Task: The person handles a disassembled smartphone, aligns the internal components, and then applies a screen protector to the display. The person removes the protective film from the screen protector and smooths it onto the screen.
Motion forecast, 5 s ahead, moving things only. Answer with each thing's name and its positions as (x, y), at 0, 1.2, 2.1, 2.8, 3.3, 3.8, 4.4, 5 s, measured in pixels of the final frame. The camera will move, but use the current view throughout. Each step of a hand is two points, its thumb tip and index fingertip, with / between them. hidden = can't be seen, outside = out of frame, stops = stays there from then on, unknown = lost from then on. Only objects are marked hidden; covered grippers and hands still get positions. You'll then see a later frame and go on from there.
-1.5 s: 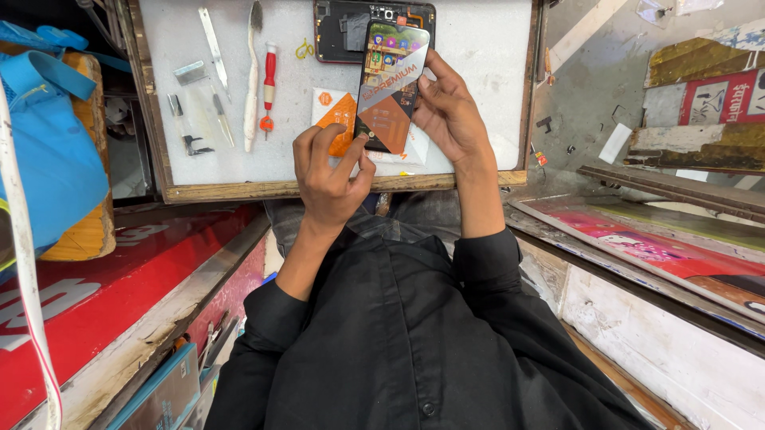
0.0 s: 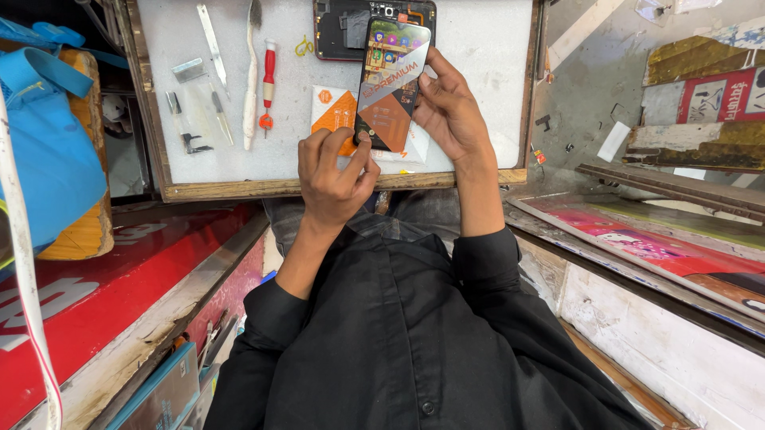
left hand: (364, 154)/(365, 138) (371, 134)/(354, 111) (360, 122)/(355, 111) (359, 112)/(357, 116) (352, 120)/(353, 111) (357, 133)/(354, 120) (367, 140)/(367, 124) (387, 151)/(393, 127)

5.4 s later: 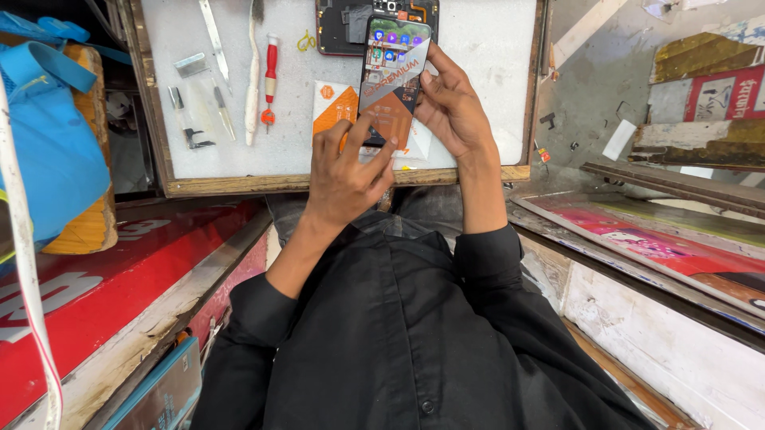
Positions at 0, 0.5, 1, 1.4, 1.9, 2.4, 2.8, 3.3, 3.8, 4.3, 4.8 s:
smartphone with orange and white PREMIUM screen film: (393, 82) (394, 83) (387, 99) (386, 101) (390, 101) (390, 99) (389, 100) (388, 103) (391, 103) (391, 82) (388, 77)
left hand: (387, 161)/(392, 138) (389, 170)/(405, 143) (405, 154)/(424, 124) (403, 154)/(415, 121) (399, 150)/(408, 111) (391, 164)/(403, 131) (372, 137)/(386, 91) (384, 119)/(384, 69) (372, 108)/(362, 54) (383, 145)/(383, 123) (406, 75)/(411, 22)
right hand: (423, 76)/(414, 38) (429, 69)/(413, 35) (408, 74)/(388, 47) (409, 73)/(388, 48) (413, 77)/(391, 54) (415, 71)/(398, 49) (411, 74)/(392, 52) (409, 74)/(389, 53) (409, 75)/(389, 54) (425, 64)/(407, 36) (422, 67)/(408, 41)

